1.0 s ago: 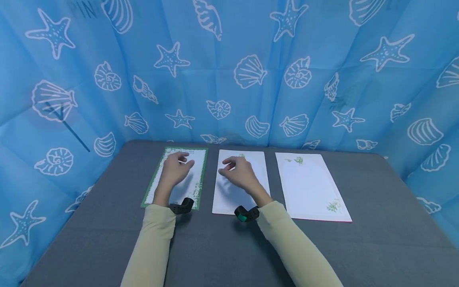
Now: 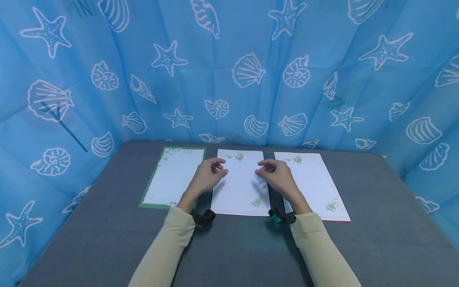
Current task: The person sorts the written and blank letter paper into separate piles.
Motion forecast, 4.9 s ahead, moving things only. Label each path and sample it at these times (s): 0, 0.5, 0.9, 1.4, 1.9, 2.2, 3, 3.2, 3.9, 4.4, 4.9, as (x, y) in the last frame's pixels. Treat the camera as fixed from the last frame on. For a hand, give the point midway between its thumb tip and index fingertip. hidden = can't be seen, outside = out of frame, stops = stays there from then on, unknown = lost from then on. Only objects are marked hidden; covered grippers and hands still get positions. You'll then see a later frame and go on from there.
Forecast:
white letter paper with green sprigs: (240, 181) (240, 181) (240, 181) (242, 181) (252, 178) (267, 176) (301, 183) (303, 184) (306, 185) stops
left hand: (230, 166) (225, 170) (222, 179) (224, 173) (234, 169) (248, 166) (277, 178) (279, 184) (280, 184) (282, 184) (279, 176)
right hand: (262, 168) (268, 174) (266, 183) (267, 179) (280, 168) (296, 166) (330, 176) (333, 179) (334, 185) (334, 185) (332, 181)

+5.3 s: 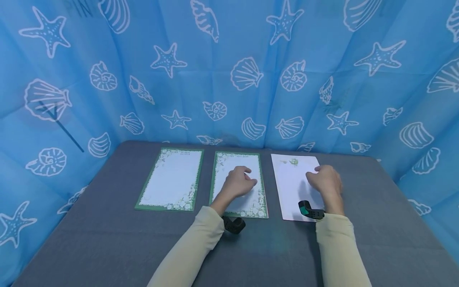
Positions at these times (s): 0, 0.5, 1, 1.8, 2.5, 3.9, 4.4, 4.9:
green-bordered letter paper: (238, 183) (238, 183) (238, 183) (238, 183) (238, 183) (222, 169) (202, 168) (188, 173)
left hand: (258, 175) (235, 173) (220, 170) (222, 181) (222, 174) (202, 163) (181, 159) (168, 163)
right hand: (318, 174) (303, 171) (280, 173) (265, 184) (266, 182) (253, 167) (232, 164) (216, 166)

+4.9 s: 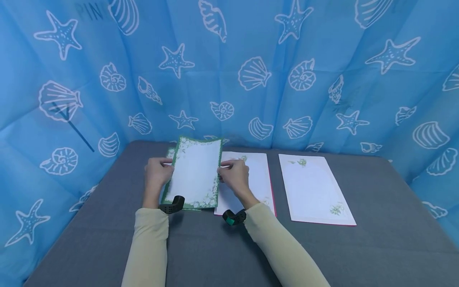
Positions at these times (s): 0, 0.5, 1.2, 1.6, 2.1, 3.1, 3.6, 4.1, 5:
green-bordered letter paper: (195, 173) (191, 176) (185, 177) (184, 178) stops
left hand: (175, 163) (172, 166) (169, 174) (170, 177) (170, 178) (198, 159) (221, 161) (236, 167) (227, 177)
right hand: (223, 166) (218, 169) (213, 178) (211, 180) (211, 180) (228, 168) (254, 166) (268, 170) (271, 179)

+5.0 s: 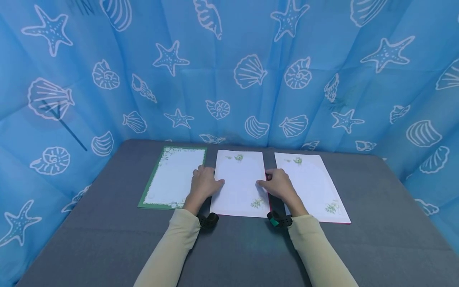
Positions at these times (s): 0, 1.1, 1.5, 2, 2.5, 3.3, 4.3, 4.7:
white letter paper with green sprigs: (240, 183) (243, 180) (256, 176) (279, 176) (299, 183) (304, 186) stops
left hand: (223, 176) (225, 168) (236, 164) (258, 165) (276, 172) (285, 179) (285, 178) (258, 171)
right hand: (267, 178) (272, 172) (285, 167) (307, 166) (326, 173) (333, 183) (331, 180) (323, 171)

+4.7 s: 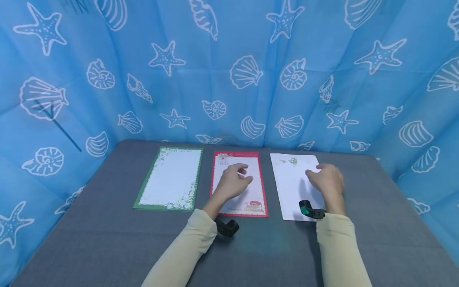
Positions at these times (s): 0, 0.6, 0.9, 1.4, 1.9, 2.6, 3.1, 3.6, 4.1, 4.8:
red-bordered letter paper: (238, 183) (238, 183) (238, 183) (238, 183) (237, 183) (228, 178) (194, 175) (183, 177) (177, 177) (176, 177)
left hand: (254, 171) (227, 165) (226, 167) (227, 172) (221, 178) (210, 168) (176, 165) (164, 171) (160, 170) (160, 169)
right hand: (318, 171) (284, 166) (268, 170) (259, 175) (261, 182) (255, 169) (223, 168) (211, 174) (201, 178) (200, 177)

